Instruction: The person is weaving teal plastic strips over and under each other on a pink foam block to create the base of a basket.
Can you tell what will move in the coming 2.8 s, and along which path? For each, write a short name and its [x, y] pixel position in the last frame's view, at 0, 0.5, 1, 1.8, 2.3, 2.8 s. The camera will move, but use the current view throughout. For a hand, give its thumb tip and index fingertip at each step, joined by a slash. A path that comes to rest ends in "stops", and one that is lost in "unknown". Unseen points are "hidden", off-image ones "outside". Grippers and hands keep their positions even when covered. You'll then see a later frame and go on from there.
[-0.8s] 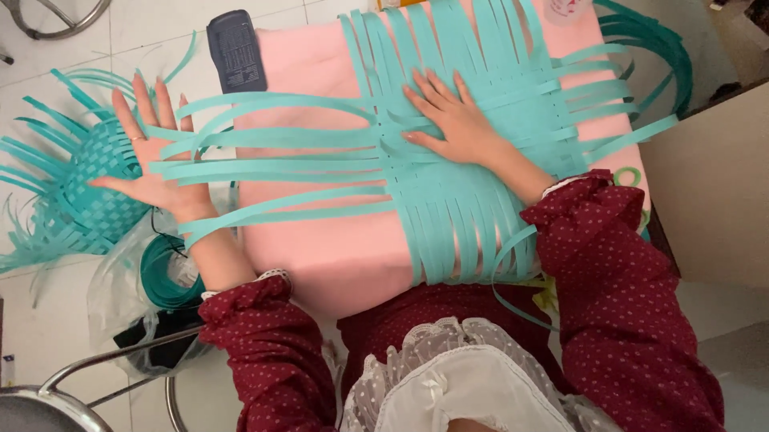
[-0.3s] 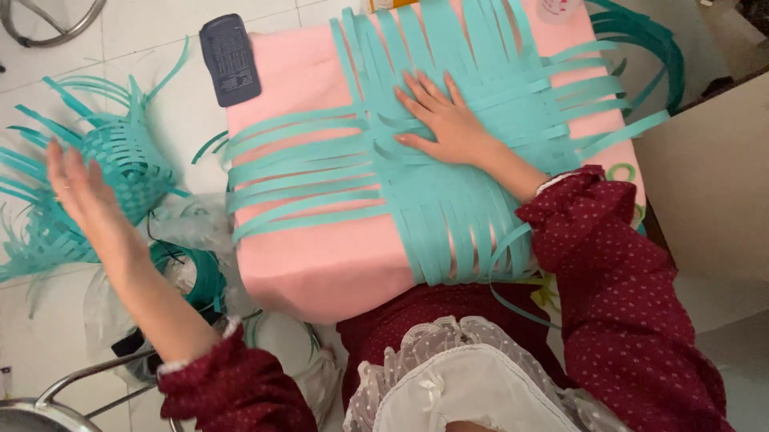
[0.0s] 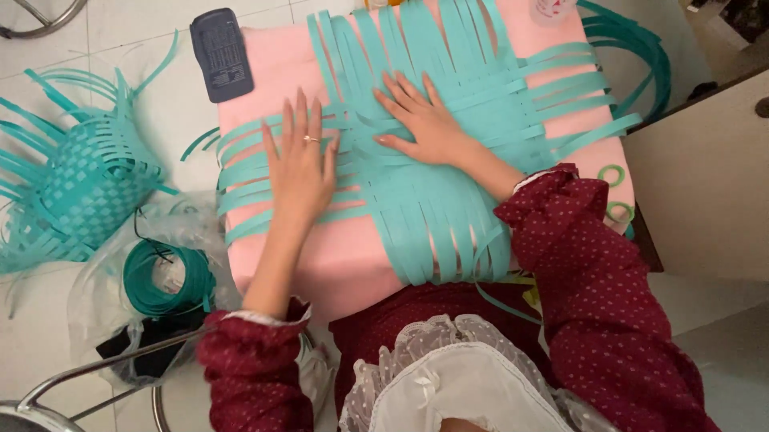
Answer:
left hand: [330, 139]/[314, 99] [333, 151]/[317, 117] [333, 151]/[315, 119] [336, 151]/[317, 117] [326, 153]/[311, 116] [250, 136]/[244, 115]
right hand: [378, 141]/[373, 89] [321, 159]/[291, 83] [363, 208]/[310, 109] [373, 223]/[320, 116] [335, 155]/[317, 68] outside

